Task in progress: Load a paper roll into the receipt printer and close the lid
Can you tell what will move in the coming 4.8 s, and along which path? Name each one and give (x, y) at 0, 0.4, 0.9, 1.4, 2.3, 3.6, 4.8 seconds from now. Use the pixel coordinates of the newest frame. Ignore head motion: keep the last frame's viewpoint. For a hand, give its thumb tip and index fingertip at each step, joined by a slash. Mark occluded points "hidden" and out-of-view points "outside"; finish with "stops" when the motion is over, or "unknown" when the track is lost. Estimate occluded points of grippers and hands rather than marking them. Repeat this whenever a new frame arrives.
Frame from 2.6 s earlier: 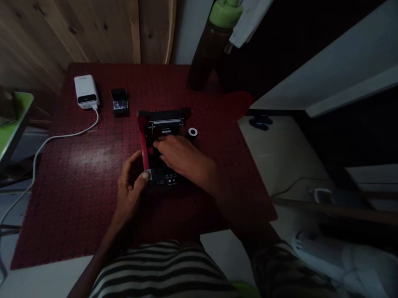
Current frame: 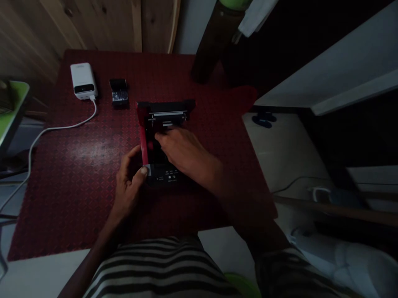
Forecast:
left hand: (145, 166)/(144, 147) (145, 165)/(143, 147) (145, 166)/(143, 148) (138, 100)/(148, 102) (152, 154)/(146, 134) (148, 166)/(143, 146) (145, 169)/(141, 146)
right hand: (165, 143)/(155, 146) (165, 146)/(153, 146) (166, 151)/(166, 164) (181, 160)/(171, 163) (176, 169)/(169, 168) (196, 182)/(198, 164) (165, 147)/(155, 141)

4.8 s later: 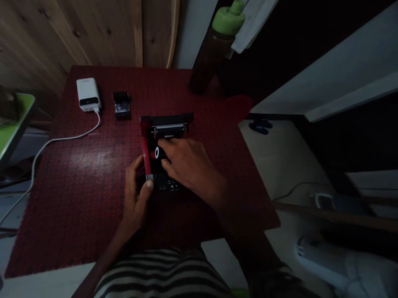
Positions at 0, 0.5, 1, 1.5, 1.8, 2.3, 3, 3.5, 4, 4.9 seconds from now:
black paper roll with white end: (163, 153) (211, 131) (197, 138) stops
black paper roll with white end: (207, 177) (207, 177) (207, 177) (206, 179) (242, 176) (164, 159) (165, 157) (165, 157) hidden hidden
left hand: (149, 179)/(144, 156) (148, 178)/(145, 155) (148, 179)/(143, 155) (150, 178)/(144, 155) (148, 179)/(144, 156) (149, 179)/(144, 157) (149, 179)/(144, 156) (144, 170)/(140, 150) (148, 123)/(154, 130) (157, 162)/(148, 145)
right hand: (167, 156)/(157, 151) (203, 132)/(209, 128) (194, 148)/(197, 135) (196, 179)/(191, 172) (217, 178)/(212, 164) (168, 155)/(162, 160) (174, 162)/(166, 171) (171, 160)/(166, 170) (180, 169)/(169, 175) (174, 182)/(175, 160)

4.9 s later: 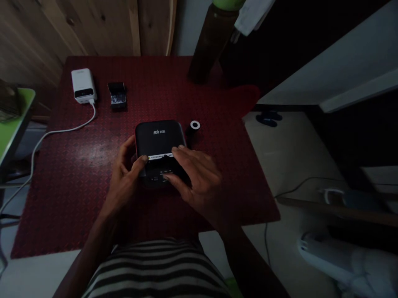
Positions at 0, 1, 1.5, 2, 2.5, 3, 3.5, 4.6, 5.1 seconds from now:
black paper roll with white end: (193, 130) (193, 130) (193, 130) (193, 130) (193, 130) (193, 130) (193, 130) (187, 146) (156, 147)
black paper roll with white end: hidden hidden (160, 157) (156, 151) (154, 148) (216, 165) (197, 167) stops
left hand: (149, 152)/(141, 135) (141, 167)/(139, 147) (142, 166)/(139, 146) (139, 168)/(139, 148) stops
right hand: (165, 172)/(166, 150) (180, 183)/(188, 157) (178, 184)/(187, 159) (167, 149)/(154, 152) (156, 150)/(147, 149) (210, 168)/(211, 155) (211, 180)/(202, 161) (188, 156)/(182, 141) (164, 151)/(153, 147)

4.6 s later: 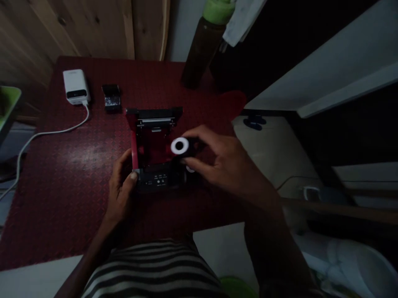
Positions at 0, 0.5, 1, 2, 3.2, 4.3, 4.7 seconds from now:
black paper roll with white end: (182, 148) (151, 149) (154, 151) (155, 155) hidden (156, 156) (153, 152)
left hand: (134, 171)/(134, 150) (135, 171)/(133, 151) (134, 171)/(133, 151) (117, 117)/(125, 110) (137, 166)/(133, 150) (140, 173)/(135, 153) (137, 173)/(135, 156)
right hand: (183, 158)/(177, 143) (159, 152)/(149, 149) (156, 152)/(145, 151) (169, 168)/(158, 174) (177, 183)/(177, 161) (178, 187)/(189, 165) (159, 151)/(148, 152)

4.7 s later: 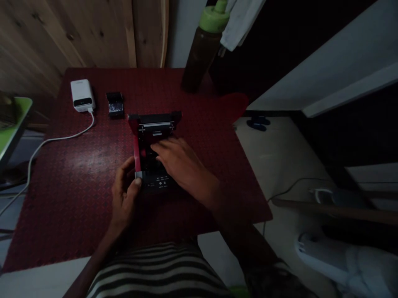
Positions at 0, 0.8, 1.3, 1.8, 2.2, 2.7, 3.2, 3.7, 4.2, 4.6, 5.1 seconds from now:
black paper roll with white end: (154, 155) (152, 153) (199, 129) (187, 138) stops
black paper roll with white end: (194, 169) (194, 169) (194, 169) (194, 169) (196, 169) (167, 156) (146, 155) (148, 151) (148, 154) (152, 153) hidden
left hand: (139, 175)/(138, 159) (139, 175)/(136, 158) (138, 176)/(135, 157) (136, 175)/(134, 157) (136, 175)/(135, 157) (137, 176)/(135, 157) (139, 178)/(135, 158) (139, 178)/(135, 158) (138, 177)/(135, 159) (128, 165)/(126, 150) (135, 134)/(136, 137)
right hand: (161, 153)/(150, 155) (160, 154)/(149, 153) (194, 133)/(196, 123) (197, 152)/(196, 144) (191, 175)/(186, 165) (176, 162)/(163, 156) (161, 154)/(154, 158) (162, 158)/(149, 163) (157, 161)/(151, 167) (160, 163)/(157, 172) (168, 172)/(160, 176)

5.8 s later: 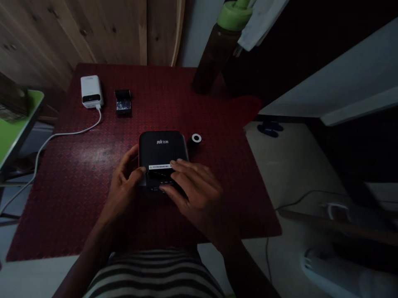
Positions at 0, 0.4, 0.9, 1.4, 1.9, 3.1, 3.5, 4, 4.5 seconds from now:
black paper roll with white end: (195, 142) (195, 142) (195, 142) (195, 142) (195, 142) (195, 142) (195, 142) (214, 143) (161, 154)
black paper roll with white end: hidden hidden hidden (162, 163) (158, 157) (196, 179) (196, 180) (196, 180) hidden
left hand: (146, 165)/(142, 146) (143, 173)/(140, 155) (146, 173)/(141, 154) (143, 173)/(142, 153) (139, 176)/(140, 156) stops
right hand: (164, 180)/(165, 178) (177, 190)/(187, 169) (172, 194)/(186, 167) (170, 194)/(184, 169) (163, 159)/(155, 160) (193, 183)/(189, 172) (215, 164)/(208, 154) (205, 150)/(204, 138) (168, 156)/(162, 158)

